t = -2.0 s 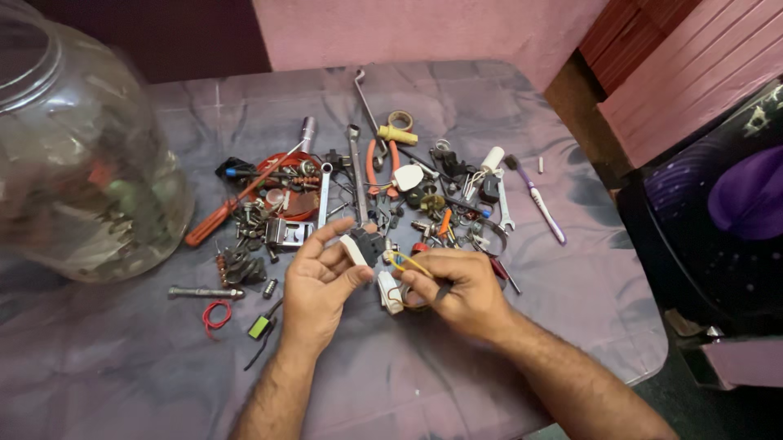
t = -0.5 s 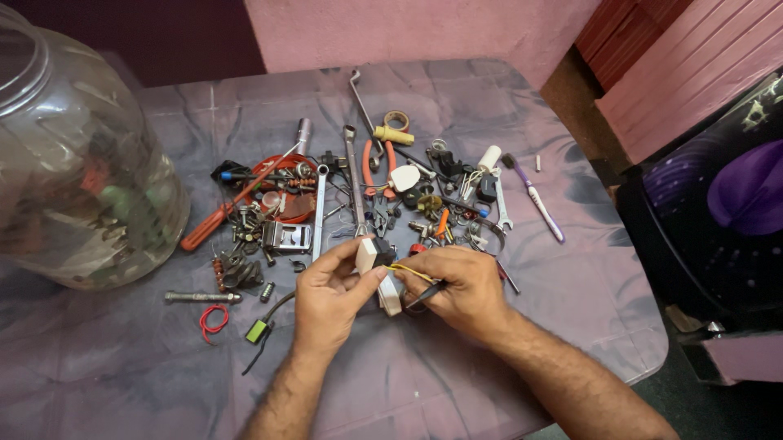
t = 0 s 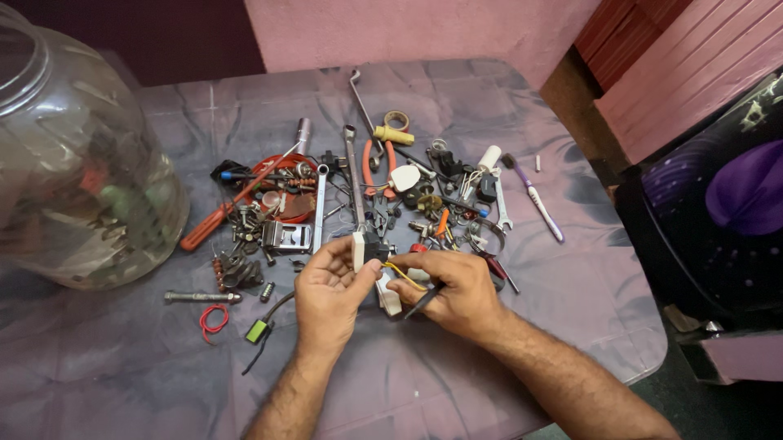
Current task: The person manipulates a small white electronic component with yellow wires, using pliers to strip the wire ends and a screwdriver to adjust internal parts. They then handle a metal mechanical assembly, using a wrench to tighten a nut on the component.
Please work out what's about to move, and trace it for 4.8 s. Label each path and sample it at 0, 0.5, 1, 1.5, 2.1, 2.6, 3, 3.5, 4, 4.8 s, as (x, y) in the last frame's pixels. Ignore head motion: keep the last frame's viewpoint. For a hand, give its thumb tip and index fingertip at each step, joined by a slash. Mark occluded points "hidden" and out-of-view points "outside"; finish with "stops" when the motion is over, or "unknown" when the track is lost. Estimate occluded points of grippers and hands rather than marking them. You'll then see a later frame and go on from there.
white and black switch with yellow wire: (369, 251) (369, 250) (376, 253) (376, 253) (362, 256) (366, 264) (366, 280) (348, 271) (369, 286) (314, 258)
small black screwdriver: (422, 302) (455, 279) (450, 280) (458, 280) (454, 267) (451, 256) (437, 263) (451, 233) (463, 206) (463, 206)
left hand: (373, 263)/(362, 239) (376, 263)/(364, 239) (380, 268)/(369, 243) (381, 268)/(366, 240) (371, 264)/(356, 241) (376, 271)/(369, 242) (389, 271)/(392, 269) (376, 264)/(371, 257) (400, 296)/(387, 261) (336, 245)/(338, 243)
right hand: (393, 289)/(396, 259) (420, 256)/(417, 251) (413, 262)/(419, 257) (422, 260)/(426, 258) (424, 252)/(417, 253) (409, 263)/(399, 269) (400, 275)/(393, 265) (438, 224)/(428, 191) (400, 280)/(398, 266) (398, 214)/(372, 200)

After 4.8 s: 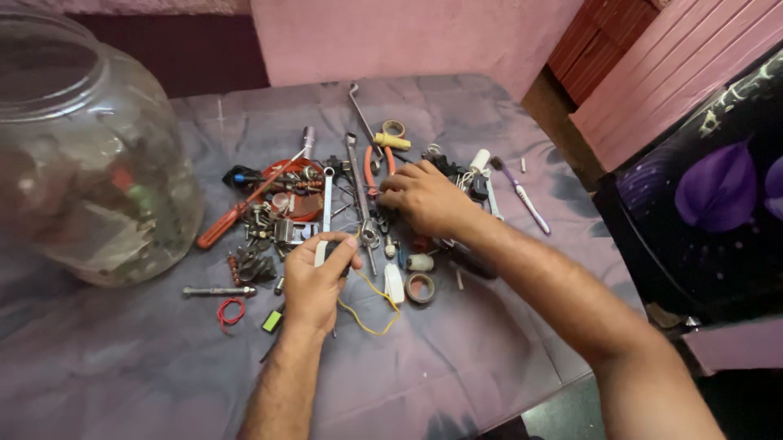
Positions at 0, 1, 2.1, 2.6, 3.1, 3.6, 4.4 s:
white and black switch with yellow wire: (330, 254) (319, 258) (326, 258) (335, 258) (337, 262) (342, 267) (349, 273)
orange-handled pliers: (379, 186) (384, 175) (414, 244) (413, 230) (420, 238) (399, 259) (411, 261)
left hand: (351, 241)/(352, 240) (338, 243)/(340, 239) (349, 246)/(351, 245) (357, 248)/(360, 246) (360, 253)/(362, 248) (368, 258)/(370, 253) (377, 267)/(378, 262)
right hand: (403, 214)/(379, 202) (397, 186)/(389, 167) (426, 257)/(383, 224) (410, 235)/(403, 238) (416, 260)/(403, 225) (406, 288)/(387, 269) (411, 279)/(410, 260)

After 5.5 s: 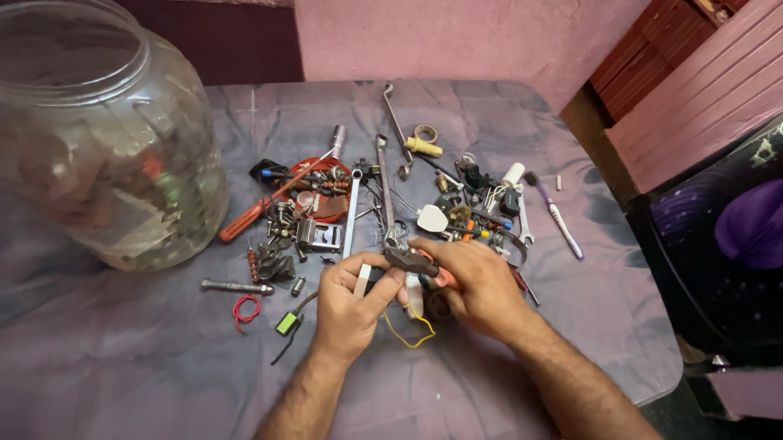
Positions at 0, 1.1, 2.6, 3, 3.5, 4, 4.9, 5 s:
white and black switch with yellow wire: (369, 280) (412, 314) (394, 306) (409, 319) (385, 300) (376, 297) (349, 287) (346, 283)
orange-handled pliers: (433, 269) (449, 295) (450, 278) (442, 282) (567, 201) (561, 185) (502, 204) (497, 205)
left hand: (399, 275)/(401, 273) (432, 317)/(437, 319) (427, 300)/(423, 291) (419, 297)/(409, 289) (412, 281)/(402, 273) (404, 275)/(394, 266) (379, 267)/(374, 260) (374, 264)/(373, 258)
right hand: (437, 279)/(417, 238) (433, 281)/(429, 261) (439, 260)/(437, 238) (440, 288)/(439, 267) (559, 197)/(525, 198) (557, 187)/(535, 162) (489, 211)/(510, 203) (484, 216)/(510, 207)

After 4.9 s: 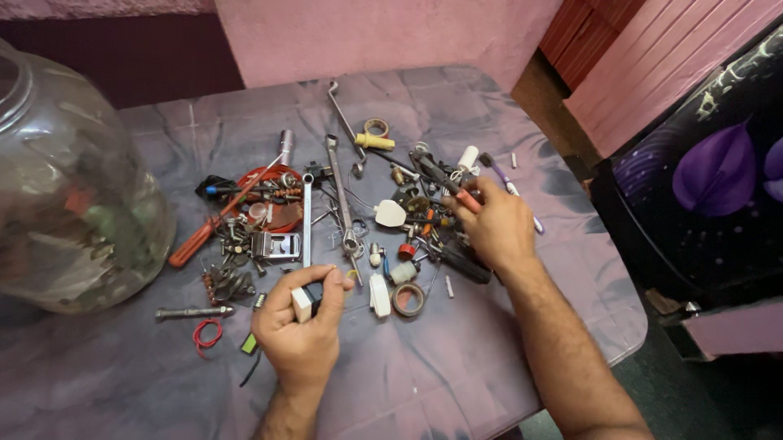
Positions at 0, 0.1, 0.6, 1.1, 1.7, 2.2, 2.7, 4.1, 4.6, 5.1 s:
white and black switch with yellow wire: (307, 299) (303, 296) (320, 285) (349, 288) (332, 290) (340, 299) (350, 298) (352, 281) (364, 276) (377, 282)
left hand: (336, 275)/(330, 268) (331, 272)/(329, 266) (312, 257)/(328, 260) (314, 265)/(352, 264) (292, 266)/(337, 264) (311, 265)/(346, 279) (313, 266)/(354, 272) (322, 282)/(340, 260) (365, 289)/(347, 261) (382, 305)/(356, 278)
right hand: (447, 200)/(467, 189) (443, 205)/(469, 193) (437, 213)/(458, 193) (376, 298)/(381, 265) (388, 281)/(378, 274) (376, 308)/(366, 293) (375, 304)/(370, 291) (378, 297)/(385, 282) (387, 290)/(401, 282) (390, 294)/(407, 289)

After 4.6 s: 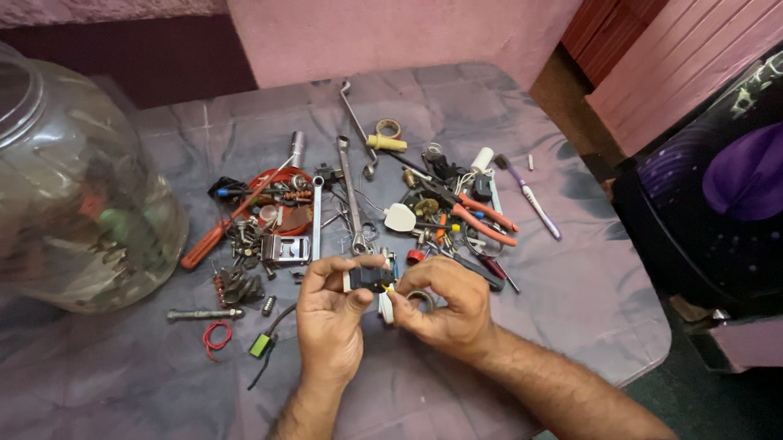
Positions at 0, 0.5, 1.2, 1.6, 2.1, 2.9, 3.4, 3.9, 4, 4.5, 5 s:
white and black switch with yellow wire: (368, 280) (380, 287) (396, 295) (390, 298) (396, 304) (379, 279) (368, 281) (365, 285) (364, 285) (374, 278) (381, 270)
left hand: (369, 293)/(352, 265) (385, 310)/(359, 283) (403, 310)/(387, 306) (398, 313)/(380, 302) (410, 325)/(385, 315) (379, 289)/(364, 263) (359, 286)/(362, 258) (352, 289)/(359, 256) (351, 289)/(355, 256) (356, 279)/(366, 268) (368, 276)/(371, 268)
right hand: (391, 295)/(405, 287) (393, 299)/(411, 295) (405, 295)/(408, 289) (406, 296)/(405, 292) (407, 302)/(407, 298) (386, 308)/(399, 254) (403, 279)/(387, 260) (401, 292)/(392, 272) (405, 290)/(394, 273) (402, 283)/(397, 271) (398, 282)/(399, 262)

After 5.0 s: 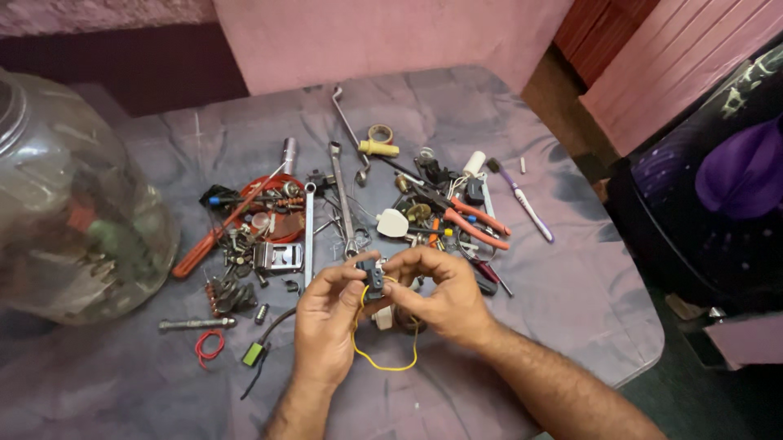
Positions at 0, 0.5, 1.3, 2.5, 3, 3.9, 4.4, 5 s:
white and black switch with yellow wire: (371, 277) (372, 278) (375, 274) (366, 269) (367, 269) (343, 259) (350, 265) (345, 265)
small black screwdriver: (425, 231) (425, 231) (425, 231) (425, 231) (425, 231) (425, 231) (419, 231) (388, 269)
left hand: (357, 284)/(360, 275) (361, 282)/(364, 278) (367, 288)/(363, 279) (360, 285)/(357, 273) (361, 285)/(357, 276) (339, 278)/(333, 268) stops
right hand: (388, 289)/(389, 269) (391, 284)/(390, 266) (397, 280)/(390, 264) (391, 284)/(387, 262) (388, 284)/(385, 268) (436, 232)/(433, 218) (435, 234)/(431, 224) (406, 274)/(407, 259)

